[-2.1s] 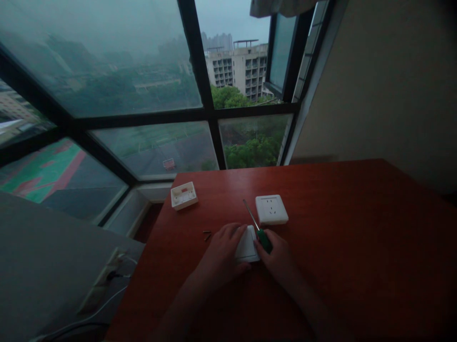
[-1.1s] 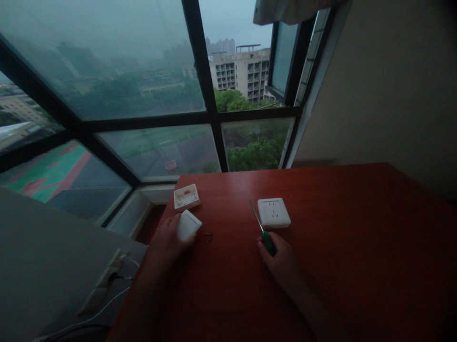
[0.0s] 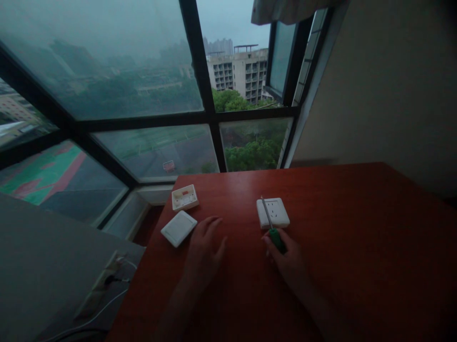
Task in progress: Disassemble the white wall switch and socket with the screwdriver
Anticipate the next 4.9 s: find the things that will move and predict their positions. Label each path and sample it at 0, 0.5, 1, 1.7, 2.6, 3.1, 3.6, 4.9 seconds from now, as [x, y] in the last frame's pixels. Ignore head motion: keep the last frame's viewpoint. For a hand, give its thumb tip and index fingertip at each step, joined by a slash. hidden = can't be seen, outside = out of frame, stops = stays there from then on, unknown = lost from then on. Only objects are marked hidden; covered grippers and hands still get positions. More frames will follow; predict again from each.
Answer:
green-handled screwdriver: [272, 229] [293, 208] [276, 224] [306, 286] [306, 280] [303, 278] [300, 275] [305, 252]
white wall socket with box: [273, 212] [272, 212] [262, 228] [258, 233] [258, 232] [258, 232] [261, 239] [262, 236]
white square socket cover frame: [273, 211] [272, 211] [262, 227] [258, 232] [258, 231] [258, 231] [250, 223] [229, 214]
left hand: [222, 236]/[221, 219] [267, 238]/[262, 205] [262, 249]/[262, 215] [261, 254]/[256, 218] [259, 248]/[257, 218] [259, 248]/[258, 218] [251, 236]/[247, 210] [262, 255]/[260, 223]
right hand: [267, 236]/[266, 240] [289, 214]/[289, 213] [274, 228]/[271, 221] [318, 311]/[307, 291] [320, 306]/[304, 279] [310, 284]/[301, 280] [308, 278]/[299, 278] [319, 269]/[312, 253]

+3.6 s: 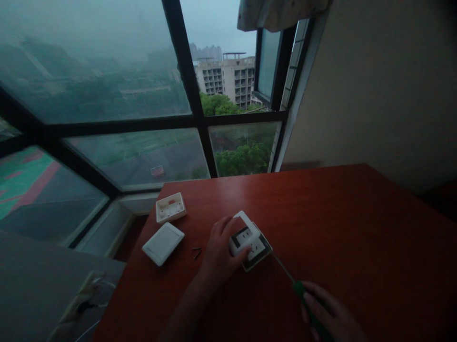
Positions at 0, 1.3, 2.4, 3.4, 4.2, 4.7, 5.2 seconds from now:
green-handled screwdriver: [296, 285] [300, 259] [291, 233] [277, 226] [274, 225] [276, 221] [276, 221]
white square socket cover frame: [242, 233] [219, 224] stops
left hand: [244, 246]/[239, 219] [256, 266]/[253, 231] [258, 271]/[255, 233] stops
right hand: [304, 289]/[295, 288] [315, 278]/[307, 261] [293, 221]/[307, 224] [281, 225]/[263, 208] [274, 217]/[267, 204] [273, 208]/[280, 201] [272, 210]/[278, 205]

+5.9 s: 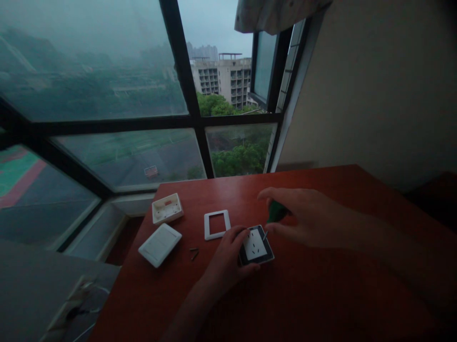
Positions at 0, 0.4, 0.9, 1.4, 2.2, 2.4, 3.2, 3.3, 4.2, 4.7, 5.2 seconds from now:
right hand: [271, 220]/[261, 201] [277, 219]/[265, 201] [273, 217]/[268, 210] [272, 214]/[268, 201] [272, 215]/[274, 207] [279, 219]/[263, 200] [280, 219]/[263, 200] [278, 220]/[261, 202] [270, 220]/[261, 206] [268, 213]/[266, 211] [278, 217]/[259, 204]

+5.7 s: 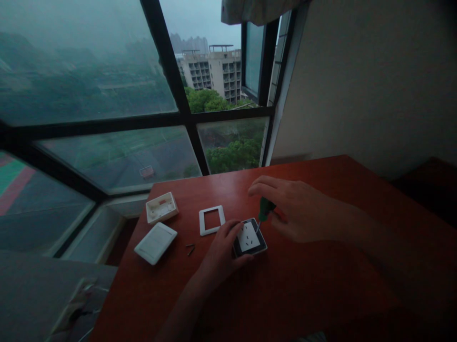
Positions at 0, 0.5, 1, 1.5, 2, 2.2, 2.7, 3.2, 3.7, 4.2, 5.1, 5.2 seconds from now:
green-handled screwdriver: [263, 215] [263, 210] [277, 213] [298, 226] [297, 227] [295, 225] [297, 229] [287, 223] [282, 221] [264, 220] [264, 211] [263, 215]
left hand: [248, 258]/[246, 225] [249, 258]/[246, 225] [248, 258]/[246, 225] [253, 232]/[253, 236] [252, 228]/[251, 234] [252, 228]/[251, 235] [251, 233]/[254, 234] [251, 238]/[253, 229] [253, 239]/[257, 228] [251, 238]/[257, 232] stops
right hand: [268, 212]/[250, 199] [262, 213]/[253, 199] [285, 202]/[275, 195] [315, 211]/[312, 209] [316, 212]/[313, 209] [314, 210]/[312, 207] [315, 213]/[312, 211] [304, 209]/[301, 208] [294, 208]/[291, 206] [266, 216]/[260, 211] [265, 213]/[256, 203] [263, 208]/[259, 204]

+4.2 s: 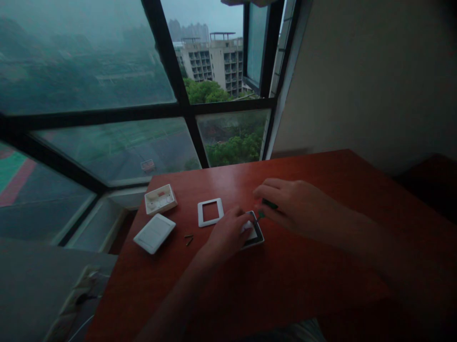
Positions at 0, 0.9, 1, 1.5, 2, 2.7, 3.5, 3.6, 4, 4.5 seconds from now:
green-handled screwdriver: [261, 213] [261, 203] [260, 207] [268, 204] [286, 209] [282, 210] [273, 213] [273, 212] [270, 211] [265, 212]
left hand: [248, 230]/[255, 224] [247, 230]/[255, 224] [247, 230]/[255, 224] [247, 226]/[253, 226] [249, 225]/[250, 227] [247, 223]/[248, 231] [235, 220]/[243, 220] [234, 222]/[242, 223] [236, 234]/[242, 225] [238, 238]/[242, 225]
right hand: [264, 208]/[258, 203] [262, 205]/[253, 196] [261, 201]/[257, 196] [278, 201]/[266, 192] [299, 209]/[288, 197] [298, 210]/[288, 199] [286, 212]/[277, 206] [285, 209]/[277, 204] [277, 205]/[273, 198] [269, 208]/[266, 204]

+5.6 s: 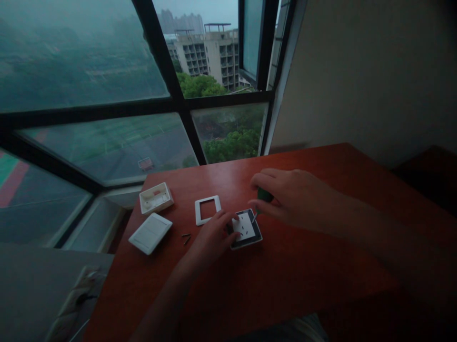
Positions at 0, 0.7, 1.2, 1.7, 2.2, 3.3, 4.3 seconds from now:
green-handled screwdriver: [261, 202] [260, 204] [265, 207] [283, 212] [280, 212] [259, 212] [250, 216]
left hand: [235, 235]/[240, 222] [235, 235]/[241, 222] [245, 226]/[252, 228] [247, 227]/[250, 233] [248, 227]/[250, 232] [243, 249]/[240, 213] [250, 250]/[241, 212]
right hand: [257, 202]/[257, 197] [257, 199]/[255, 191] [271, 203]/[261, 196] [303, 218]/[286, 216] [299, 218]/[285, 216] [272, 212]/[267, 205] [255, 212]/[257, 207]

